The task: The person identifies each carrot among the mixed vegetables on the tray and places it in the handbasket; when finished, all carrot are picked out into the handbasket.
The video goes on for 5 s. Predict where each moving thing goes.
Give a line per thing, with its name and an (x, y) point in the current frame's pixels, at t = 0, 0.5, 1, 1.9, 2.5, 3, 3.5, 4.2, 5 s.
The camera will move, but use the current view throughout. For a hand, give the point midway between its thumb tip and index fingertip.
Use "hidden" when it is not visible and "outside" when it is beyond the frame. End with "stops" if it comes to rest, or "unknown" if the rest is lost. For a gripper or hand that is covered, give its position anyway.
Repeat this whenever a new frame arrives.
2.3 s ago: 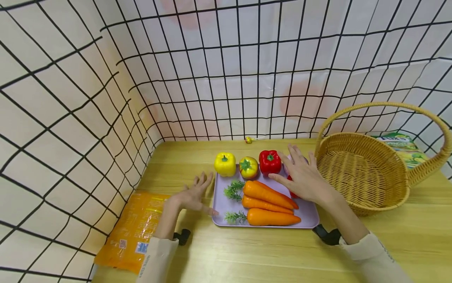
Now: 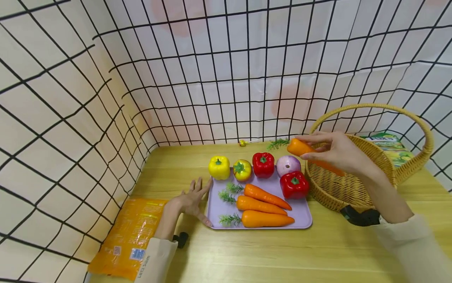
orange carrot with green leaves: (314, 156) (338, 152) (348, 153) (345, 155) (343, 157) (348, 161) stops
right hand: (302, 149) (324, 146) (334, 147) (333, 150) (332, 152) (333, 150) (320, 158) (256, 189) (253, 190)

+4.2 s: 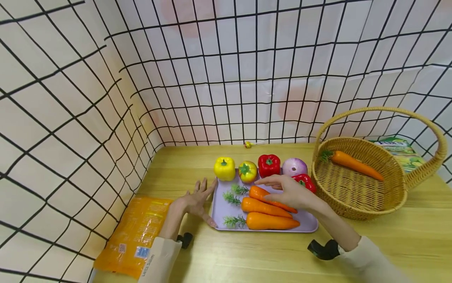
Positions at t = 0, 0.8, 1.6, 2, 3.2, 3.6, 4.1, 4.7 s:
orange carrot with green leaves: (270, 198) (270, 198) (270, 198) (270, 198) (314, 171) (342, 167) (363, 167) (362, 165)
right hand: (262, 190) (258, 191) (257, 191) (257, 190) (298, 165) (326, 160) (344, 157) (346, 152)

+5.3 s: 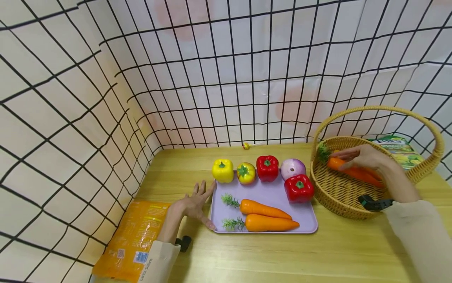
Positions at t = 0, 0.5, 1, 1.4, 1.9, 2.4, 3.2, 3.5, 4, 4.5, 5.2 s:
right hand: (335, 162) (334, 168) (335, 167) (336, 166) (336, 167) (336, 157) (284, 175) (257, 189) (250, 201) stops

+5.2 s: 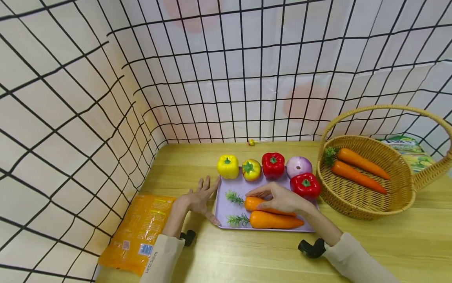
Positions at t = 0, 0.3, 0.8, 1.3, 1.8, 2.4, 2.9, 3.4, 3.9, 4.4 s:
orange carrot with green leaves: (269, 207) (270, 201) (297, 182) (360, 161) (381, 161) (370, 159) (362, 165) (357, 171) (357, 174) (357, 175)
right hand: (255, 201) (256, 194) (284, 174) (343, 153) (361, 148) (353, 147) (346, 156) (342, 161) stops

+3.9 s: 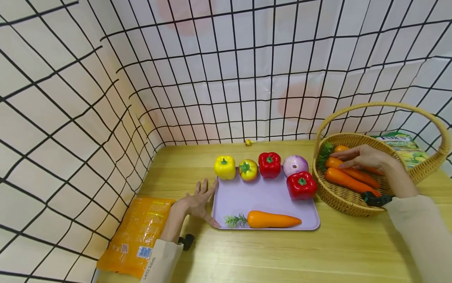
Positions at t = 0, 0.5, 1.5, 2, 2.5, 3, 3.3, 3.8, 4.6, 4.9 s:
orange carrot with green leaves: (273, 220) (273, 220) (273, 220) (273, 220) (273, 220) (273, 220) (273, 221) (273, 220) (275, 220) (280, 214)
right hand: (336, 162) (336, 162) (336, 156) (325, 158) (271, 200) (254, 215) (254, 217) (256, 218) (259, 218) (265, 209)

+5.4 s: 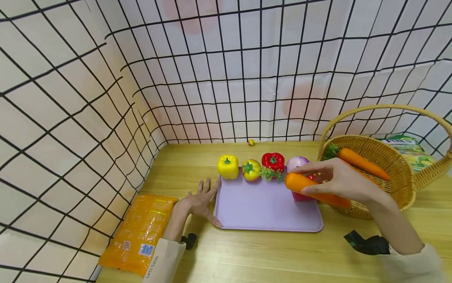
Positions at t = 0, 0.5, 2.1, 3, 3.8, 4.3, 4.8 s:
orange carrot with green leaves: (316, 190) (349, 179) (365, 164) (363, 170) (362, 177) stops
right hand: (300, 183) (333, 167) (347, 153) (349, 161) (347, 165) stops

